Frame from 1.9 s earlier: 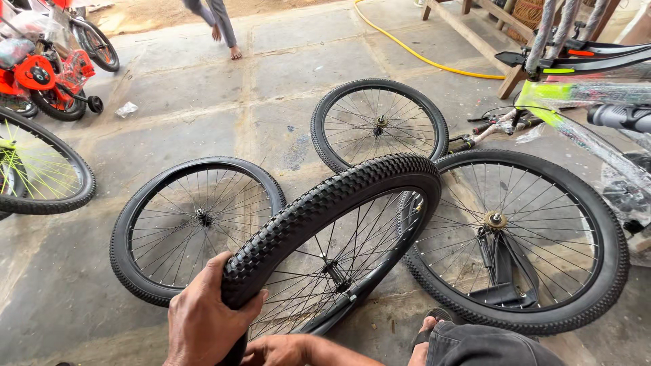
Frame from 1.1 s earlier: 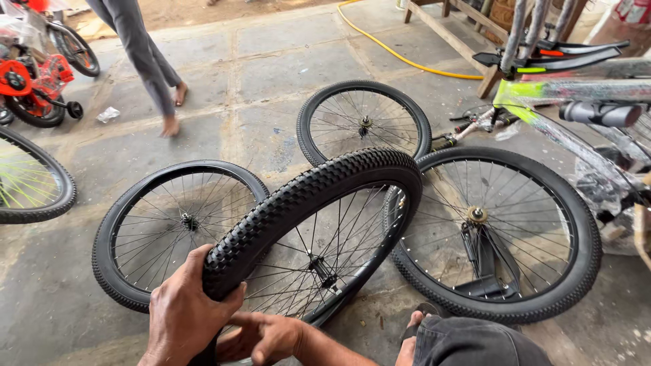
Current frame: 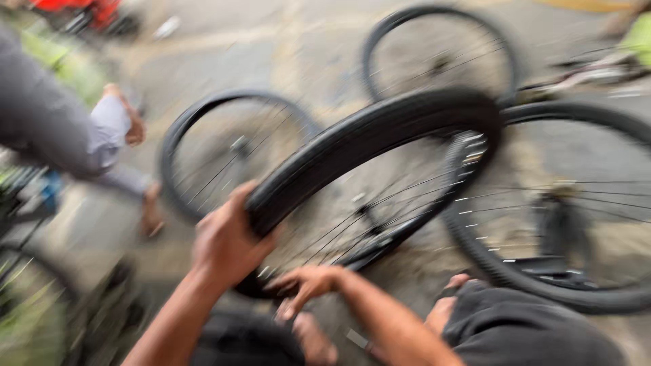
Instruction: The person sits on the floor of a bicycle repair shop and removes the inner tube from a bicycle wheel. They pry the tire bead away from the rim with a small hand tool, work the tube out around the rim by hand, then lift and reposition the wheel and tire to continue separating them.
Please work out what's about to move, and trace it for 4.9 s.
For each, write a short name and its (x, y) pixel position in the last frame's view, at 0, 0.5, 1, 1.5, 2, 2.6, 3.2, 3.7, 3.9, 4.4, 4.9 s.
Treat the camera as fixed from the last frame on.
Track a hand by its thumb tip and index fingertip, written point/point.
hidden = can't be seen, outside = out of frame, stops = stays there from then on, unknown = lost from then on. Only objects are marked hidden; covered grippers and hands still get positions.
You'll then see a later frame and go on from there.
bicycle wheel with black knobby tire: (364, 201) (363, 202) (368, 197) (368, 196) (375, 205) (377, 211) (341, 214) (351, 207) (349, 201) (347, 203) (360, 195)
left hand: (278, 228)/(254, 182) (286, 220)/(269, 173) (292, 215)/(275, 166) (295, 221)/(276, 173) (334, 187)/(316, 145) (303, 246)/(257, 190) (267, 226)/(244, 185) (272, 224)/(250, 184) (281, 215)/(259, 175) (278, 208)/(260, 168) (286, 203)/(269, 157)
right hand: (291, 315)/(267, 290) (270, 298)/(249, 275) (280, 255)/(284, 239) (268, 258)/(269, 238) (271, 253)/(271, 244) (329, 194)/(323, 177) (272, 298)/(262, 262) (289, 318)/(251, 272) (272, 301)/(248, 269) (291, 288)/(258, 266) (267, 255)/(256, 251)

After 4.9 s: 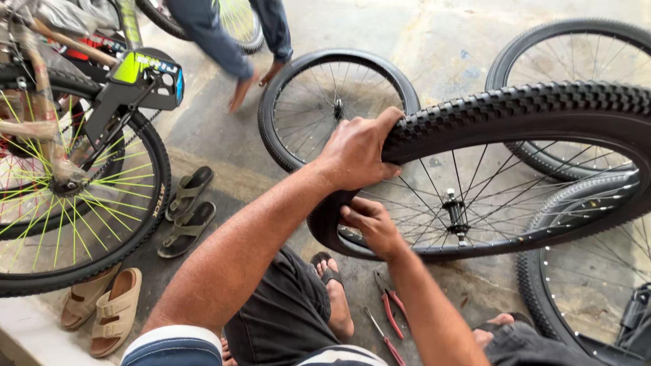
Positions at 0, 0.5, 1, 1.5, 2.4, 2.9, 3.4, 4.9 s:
bicycle wheel with black knobby tire: (466, 193) (468, 193) (468, 192) (481, 200) (490, 205) (473, 201) (469, 211) (481, 191)
red-handled screwdriver: (384, 339) (384, 339) (384, 339) (384, 339) (384, 339) (384, 339) (384, 339) (388, 228)
left hand: (395, 169)/(400, 119) (400, 177)/(405, 118) (409, 166)/(401, 126) (448, 159)/(438, 120) (392, 174)/(384, 132) (396, 176)/(389, 137) (406, 181)/(391, 165) (392, 175)/(392, 127)
right hand: (344, 211)/(333, 203) (349, 194)/(344, 180) (348, 198)/(347, 186) (360, 198)/(358, 184) (385, 193)/(403, 180) (358, 249)/(338, 209) (349, 241)/(346, 222) (384, 216)/(374, 215)

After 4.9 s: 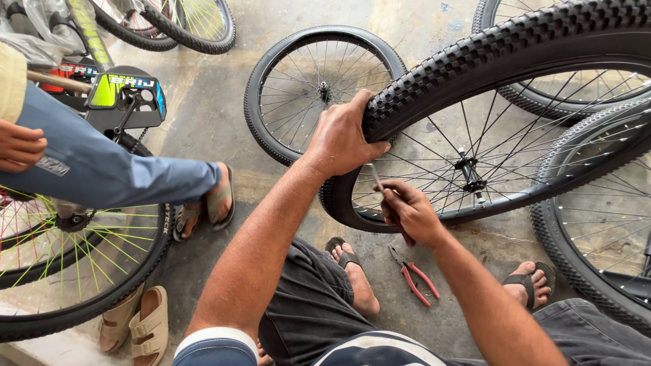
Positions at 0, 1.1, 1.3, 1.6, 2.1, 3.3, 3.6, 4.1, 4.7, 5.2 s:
bicycle wheel with black knobby tire: (478, 147) (497, 150) (495, 154) (490, 157) (481, 143) (479, 147) (465, 153) (452, 164) (452, 161) (463, 149)
red-handled screwdriver: (391, 203) (355, 215) (392, 216) (394, 206) (383, 228) (341, 244) (388, 219) (371, 216) (363, 229) (385, 212)
left hand: (385, 148)/(375, 100) (420, 132)/(394, 114) (425, 139)/(399, 113) (383, 190)/(354, 148) (368, 171)/(353, 148) (399, 150)/(381, 133) (396, 166)/(374, 109) (365, 191)/(348, 153) (363, 181)/(350, 149) (360, 177)/(347, 147)
right hand: (386, 191)/(376, 192) (349, 208)/(338, 218) (360, 216)/(370, 201) (373, 233)/(364, 193) (380, 200)/(370, 200) (334, 246)/(336, 250) (357, 227)/(363, 205) (355, 236)/(344, 210) (360, 205)/(349, 205) (369, 201)/(360, 207)

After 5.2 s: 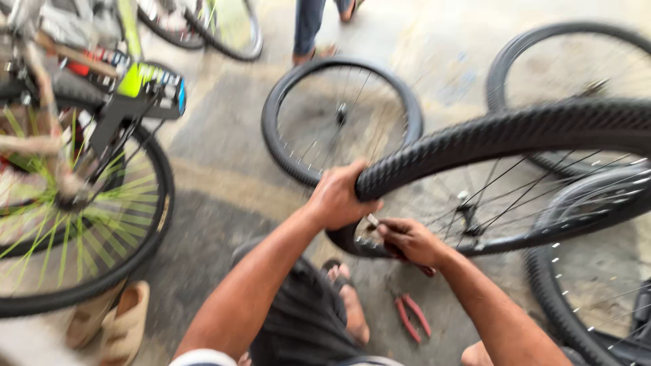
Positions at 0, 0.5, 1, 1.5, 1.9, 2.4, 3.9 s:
bicycle wheel with black knobby tire: (483, 193) (503, 198) (484, 195) (474, 189) (482, 187) (486, 195) (508, 184)
red-handled screwdriver: (397, 242) (343, 228) (377, 263) (385, 233) (350, 240) (367, 262) (370, 283)
left hand: (379, 204)/(370, 174) (395, 208)/(390, 172) (390, 213)/(371, 179) (378, 209)/(360, 195) (393, 200)/(382, 182) (421, 188)/(403, 150) (434, 187)/(420, 165)
right hand: (379, 228)/(368, 233) (338, 217)/(327, 222) (369, 267)/(370, 263) (379, 239)/(378, 232) (345, 235)/(339, 235) (360, 267)/(360, 262) (358, 276)/(366, 262)

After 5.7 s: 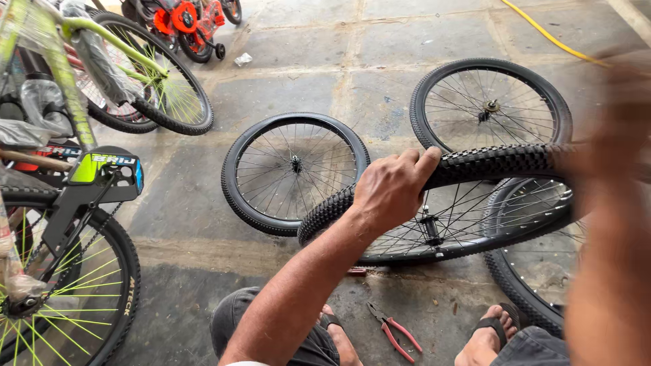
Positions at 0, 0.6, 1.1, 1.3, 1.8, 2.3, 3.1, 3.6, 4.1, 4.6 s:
bicycle wheel with black knobby tire: (435, 211) (437, 219) (418, 195) (422, 186) (427, 184) (439, 183) (482, 209) outside outside outside
left hand: (420, 175)/(433, 153) (366, 194)/(350, 156) (357, 203)/(335, 167) (373, 191)/(351, 160) (372, 188)/(348, 157) (393, 225)/(369, 184) (415, 232)/(401, 182) (517, 274)/(510, 229) (603, 346)/(600, 310) outside
right hand: (550, 116)/(540, 105) (401, 182)/(429, 152) (452, 168)/(479, 145) (381, 242)/(385, 243) (346, 259)/(347, 266) (454, 210)/(476, 195) (507, 196)/(505, 203) outside outside outside

